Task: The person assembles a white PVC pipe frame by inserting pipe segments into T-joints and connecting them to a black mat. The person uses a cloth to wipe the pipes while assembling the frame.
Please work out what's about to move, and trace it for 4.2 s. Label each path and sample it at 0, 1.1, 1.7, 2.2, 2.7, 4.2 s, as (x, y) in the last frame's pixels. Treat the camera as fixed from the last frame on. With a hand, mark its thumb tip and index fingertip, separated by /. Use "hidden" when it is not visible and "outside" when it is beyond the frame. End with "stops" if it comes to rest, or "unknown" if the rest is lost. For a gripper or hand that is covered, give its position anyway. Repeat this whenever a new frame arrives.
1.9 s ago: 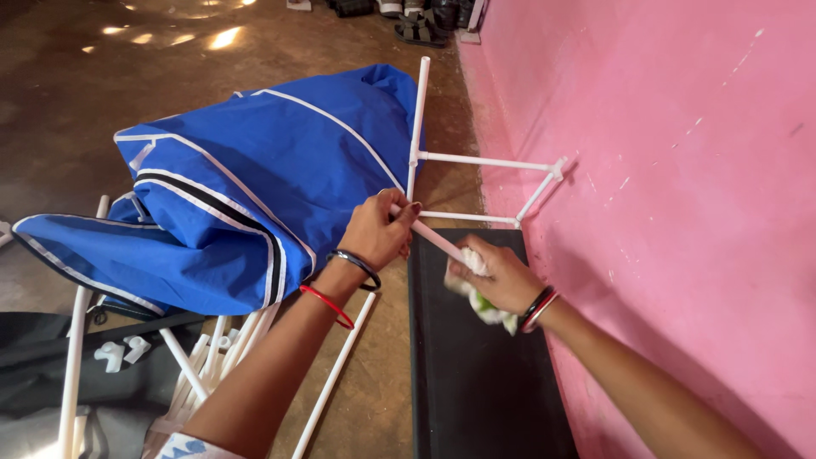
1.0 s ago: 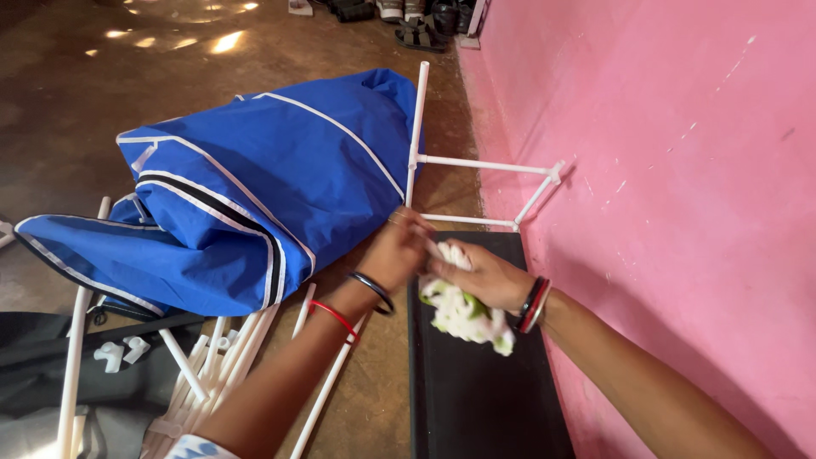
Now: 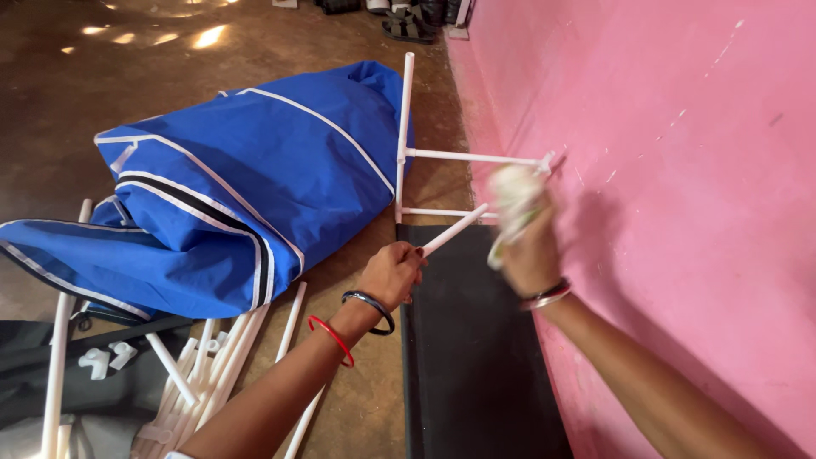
white and green cloth: (514, 204) (501, 257) (496, 250) (480, 281) (466, 270) (472, 265)
short white PVC pipe: (449, 233) (455, 254) (441, 255) (439, 259) (428, 254) hidden
left hand: (421, 250)/(424, 268) (418, 260)/(420, 279) (398, 256)/(403, 255) (408, 250)/(408, 279) (411, 259)/(416, 260) (461, 267)/(461, 264)
right hand: (499, 218)/(527, 187) (492, 241)/(488, 226) (499, 235)/(502, 208) (475, 268)/(469, 246) (469, 261)/(465, 245) (453, 236)/(452, 242)

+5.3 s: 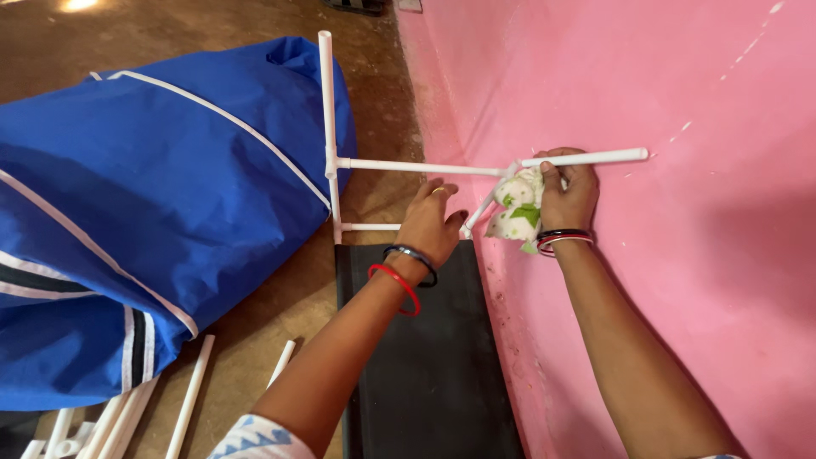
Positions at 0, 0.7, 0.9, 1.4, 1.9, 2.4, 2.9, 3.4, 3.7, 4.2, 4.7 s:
white and green cloth: (519, 208) (512, 210) (519, 201) (506, 203) (472, 225) (247, 285) (216, 408) outside outside outside outside
short white PVC pipe: (583, 158) (556, 158) (562, 128) (548, 128) (538, 134) stops
left hand: (462, 214)/(453, 189) (439, 202)/(451, 169) (437, 204)/(449, 169) (436, 225)/(444, 176) (327, 282)/(320, 262) (110, 398)/(104, 389) outside outside (8, 444)/(16, 434) (142, 360)/(180, 357) (42, 399)/(59, 383)
right hand: (543, 164)/(548, 154) (533, 167)/(531, 158) (534, 156)/(531, 151) (527, 165)/(522, 157) (499, 183)/(523, 175) (253, 257)/(249, 250) (200, 388)/(188, 378) outside/(181, 447) outside/(142, 415) outside/(25, 455) outside/(237, 416)

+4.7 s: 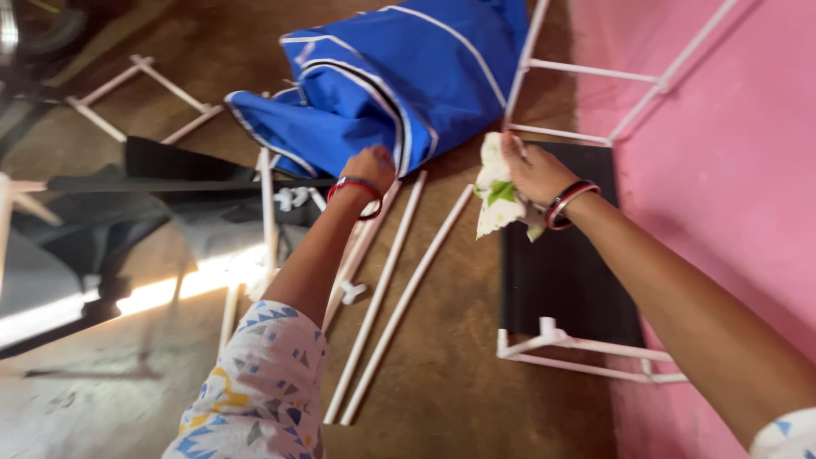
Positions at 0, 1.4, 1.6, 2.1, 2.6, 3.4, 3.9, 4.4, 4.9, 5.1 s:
white and green cloth: (500, 189) (451, 224) (445, 185) (535, 183) (557, 186) (533, 164) (596, 153) (504, 208) (499, 187) (509, 185)
short white PVC pipe: hidden (360, 199) (383, 174) (514, 174) (534, 181) (519, 118) (560, 179) (491, 138) (503, 185) (508, 204)
left hand: (388, 159)/(389, 158) (355, 216)/(356, 223) (379, 190)/(376, 200) (497, 187)/(488, 189) (516, 200)/(510, 215) (498, 169)/(497, 172) (555, 178)/(552, 198) (458, 189)/(450, 158) (497, 204)/(501, 220) (498, 212)/(496, 226)
right hand: (500, 144)/(502, 161) (451, 206)/(466, 181) (449, 195)/(448, 157) (530, 172)/(544, 147) (565, 156)/(556, 147) (531, 139)/(519, 132) (621, 81)/(587, 109) (487, 164)/(488, 172) (501, 183)/(497, 166) (516, 174)/(509, 163)

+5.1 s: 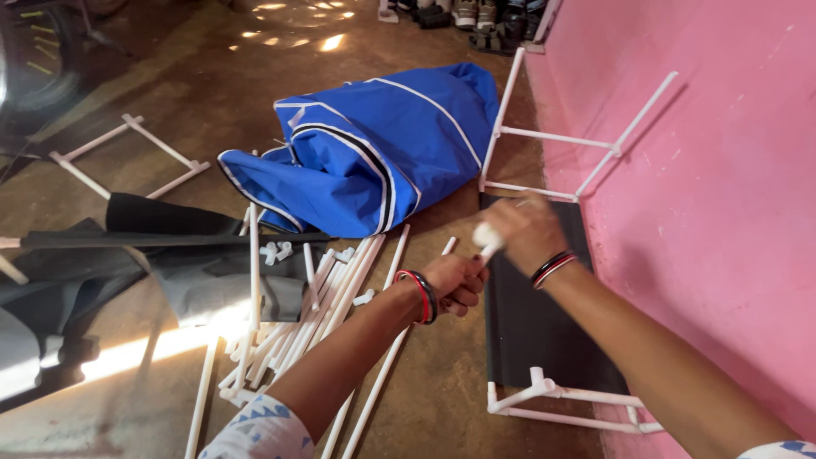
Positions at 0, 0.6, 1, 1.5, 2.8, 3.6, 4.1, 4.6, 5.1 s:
white and green cloth: (487, 236) (486, 233) (555, 244) (474, 231) (541, 220) (469, 218) (547, 211) (514, 229) (530, 231)
short white PVC pipe: (487, 252) (484, 248) (480, 228) (505, 204) (485, 174) (505, 194) (554, 250) (550, 202) (570, 199)
left hand: (479, 261)/(478, 273) (480, 269)/(475, 276) (455, 264)/(461, 268) (478, 268)/(469, 253) (479, 210)/(481, 223) (500, 237)/(497, 247) (541, 284)/(538, 301) (533, 276)/(527, 276) (559, 252)/(568, 262)
right hand: (493, 226)/(486, 216) (495, 233)/(487, 225) (547, 201)/(549, 200) (483, 209)/(477, 213) (589, 173)/(544, 196) (497, 212)/(486, 221) (567, 194)/(548, 200) (534, 208)/(520, 215) (557, 215)/(542, 231)

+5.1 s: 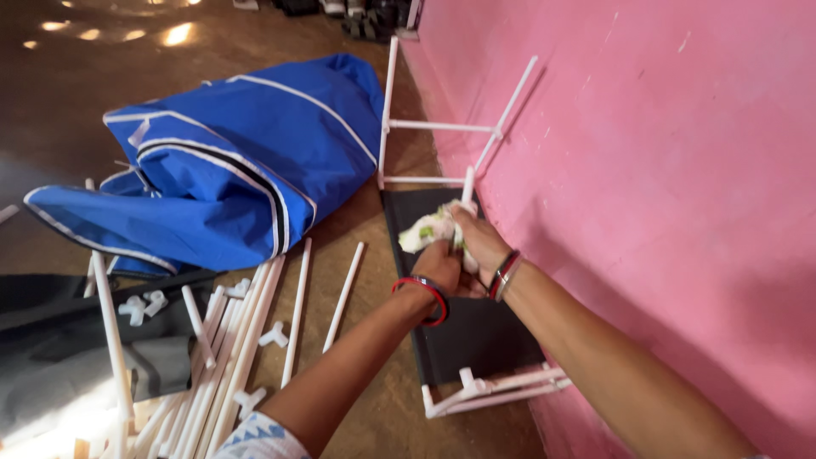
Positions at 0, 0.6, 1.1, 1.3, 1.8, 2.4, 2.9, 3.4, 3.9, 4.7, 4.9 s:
white and green cloth: (436, 231) (536, 306) (506, 292) (474, 281) (477, 350) (500, 356) (534, 327) (521, 324) (599, 297) (622, 296) (511, 330)
short white PVC pipe: (468, 194) (529, 215) (498, 195) (450, 219) (425, 287) (471, 275) (559, 263) (527, 269) (583, 317) (515, 289) (496, 259)
left hand: (466, 249)/(476, 257) (537, 215)/(545, 224) (503, 191)/(504, 195) (444, 208)/(463, 211) (396, 247)/(400, 245) (458, 261)/(456, 245) (539, 315)/(535, 299) (523, 339)/(511, 332) (560, 335)/(581, 354) (510, 339)/(519, 340) (482, 309)/(494, 320)
right hand: (459, 211)/(447, 229) (545, 255)/(542, 297) (509, 249)/(510, 240) (481, 242)/(470, 263) (467, 345)/(476, 341) (498, 329)/(487, 300) (568, 267)/(540, 285) (522, 306)/(511, 298) (641, 256)/(608, 264) (659, 279)/(615, 288) (533, 312)/(523, 318)

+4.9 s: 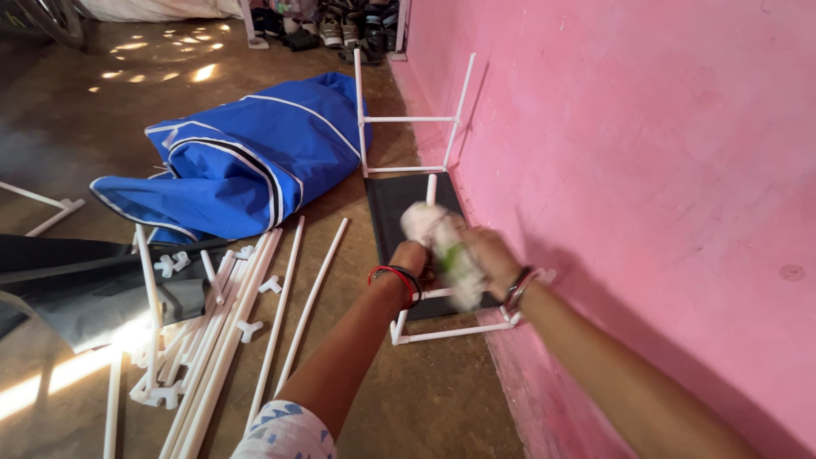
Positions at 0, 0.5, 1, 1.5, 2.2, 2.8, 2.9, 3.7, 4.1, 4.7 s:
white and green cloth: (445, 251) (493, 238) (466, 222) (449, 226) (457, 226) (470, 211) (452, 210) (478, 231) (479, 260) (433, 272)
short white PVC pipe: (431, 198) (488, 248) (486, 204) (473, 201) (472, 186) (462, 184) (461, 184) (476, 204) (474, 210) (388, 223)
left hand: (424, 239)/(436, 249) (471, 275)/(478, 281) (478, 275)/(460, 267) (454, 241)/(458, 255) (454, 251)/(450, 243) (464, 238)/(472, 244) (442, 228)/(456, 237) (455, 252)/(457, 252) (439, 208)/(433, 223) (357, 191)/(362, 196)
right hand: (459, 234)/(455, 243) (498, 200)/(485, 213) (469, 212)/(457, 219) (452, 219)/(443, 243) (465, 218)/(449, 212) (469, 203)/(449, 215) (444, 206)/(424, 223) (486, 210)/(468, 216) (476, 224)/(466, 235) (436, 262)/(440, 260)

